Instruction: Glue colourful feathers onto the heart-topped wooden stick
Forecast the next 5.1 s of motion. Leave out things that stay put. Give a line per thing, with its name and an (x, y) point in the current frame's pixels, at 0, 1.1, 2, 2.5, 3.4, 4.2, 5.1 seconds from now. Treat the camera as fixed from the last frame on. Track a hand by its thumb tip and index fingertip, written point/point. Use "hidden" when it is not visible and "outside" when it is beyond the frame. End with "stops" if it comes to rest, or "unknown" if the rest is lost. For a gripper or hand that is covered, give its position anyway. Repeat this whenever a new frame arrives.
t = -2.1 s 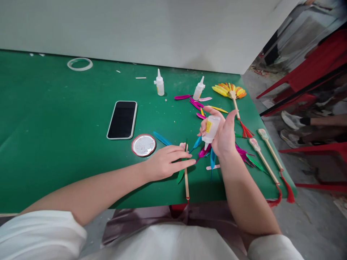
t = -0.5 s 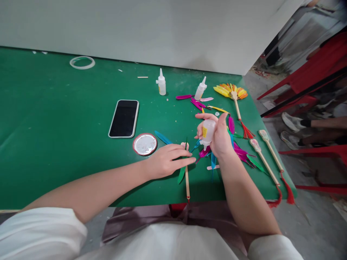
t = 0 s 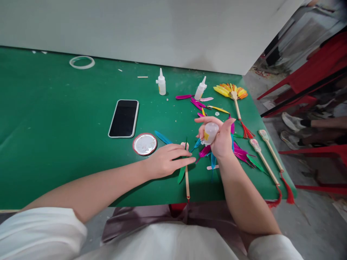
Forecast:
green feather: (182, 171) (183, 186) stops
left hand: (183, 160)/(194, 161) (186, 176)/(195, 174) stops
right hand: (234, 117)/(196, 122) (222, 117)/(207, 120) (226, 114)/(206, 125) (222, 117)/(202, 124) (222, 115)/(203, 123) (222, 113)/(206, 127) (225, 113)/(208, 127)

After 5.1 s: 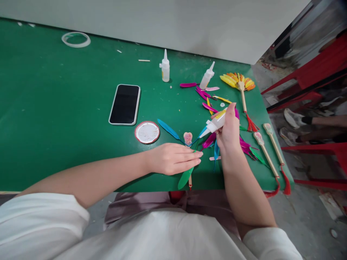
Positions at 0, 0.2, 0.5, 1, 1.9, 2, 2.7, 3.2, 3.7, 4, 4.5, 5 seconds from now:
white glue bottle with yellow label: (217, 121) (217, 121) (217, 121) (219, 120) (217, 122) (221, 121) (225, 122) (222, 122) stops
right hand: (235, 102)/(215, 117) (236, 102)/(215, 115) (238, 101)/(216, 117) (243, 102)/(218, 117) (227, 108)/(216, 118) (241, 106)/(221, 116) (254, 107)/(224, 118) (251, 107)/(221, 118) (249, 107)/(220, 118) (249, 106)/(220, 117) (250, 106)/(220, 118) (248, 109)/(220, 119)

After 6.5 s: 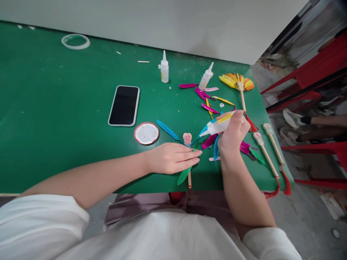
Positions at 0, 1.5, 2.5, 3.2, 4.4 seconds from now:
green feather: (184, 173) (185, 173) (185, 176) (186, 177) (183, 181)
left hand: (190, 163)/(199, 162) (190, 162)/(199, 162) (191, 163)/(196, 164) (193, 165)/(196, 165) (190, 171)/(199, 172)
right hand: (244, 109)/(219, 119) (239, 109)/(216, 120) (238, 109)/(216, 122) (222, 113)/(210, 125) (232, 103)/(220, 115)

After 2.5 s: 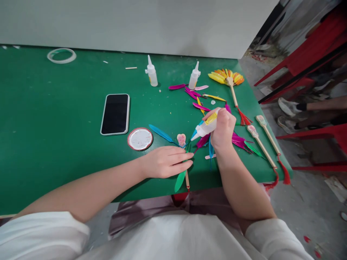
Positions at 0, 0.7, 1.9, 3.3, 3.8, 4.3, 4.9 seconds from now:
white glue bottle with yellow label: (209, 124) (204, 127) (207, 116) (189, 117) stops
green feather: (181, 178) (181, 179) (178, 183) (160, 128) (158, 127) (171, 123) (172, 120)
round silver disc with red rim: (140, 139) (140, 139) (140, 139) (140, 139) (140, 139) (140, 139) (146, 128)
left hand: (185, 164)/(191, 164) (188, 166)/(191, 166) (184, 172)/(193, 172) (163, 125)/(160, 119) (161, 124)/(156, 120) (160, 140)/(151, 115) (151, 134)/(147, 112)
right hand: (223, 106)/(205, 120) (207, 112)/(200, 124) (219, 100)/(209, 113) (184, 122)/(188, 114) (200, 114)/(203, 107) (175, 135)/(179, 141) (178, 133)/(180, 140)

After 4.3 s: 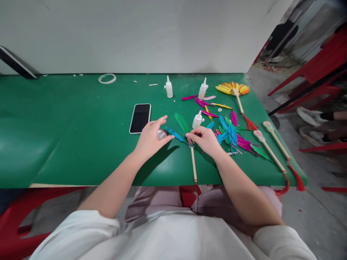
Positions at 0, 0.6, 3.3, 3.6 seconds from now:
round silver disc with red rim: (162, 134) (163, 129) (164, 112) (164, 112)
left hand: (173, 138)/(168, 118) (166, 134)/(164, 116) unknown

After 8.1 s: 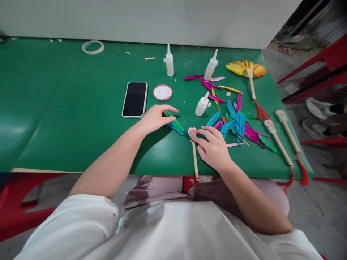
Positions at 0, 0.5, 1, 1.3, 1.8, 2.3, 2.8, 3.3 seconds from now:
green feather: (175, 122) (174, 123) (178, 128) stops
left hand: (176, 118)/(178, 113) (171, 111)/(174, 104) (181, 125)/(182, 118) (180, 125)/(179, 125) (179, 125)/(178, 124) (180, 125)/(181, 123) (179, 123)/(180, 116) (181, 124)/(181, 125)

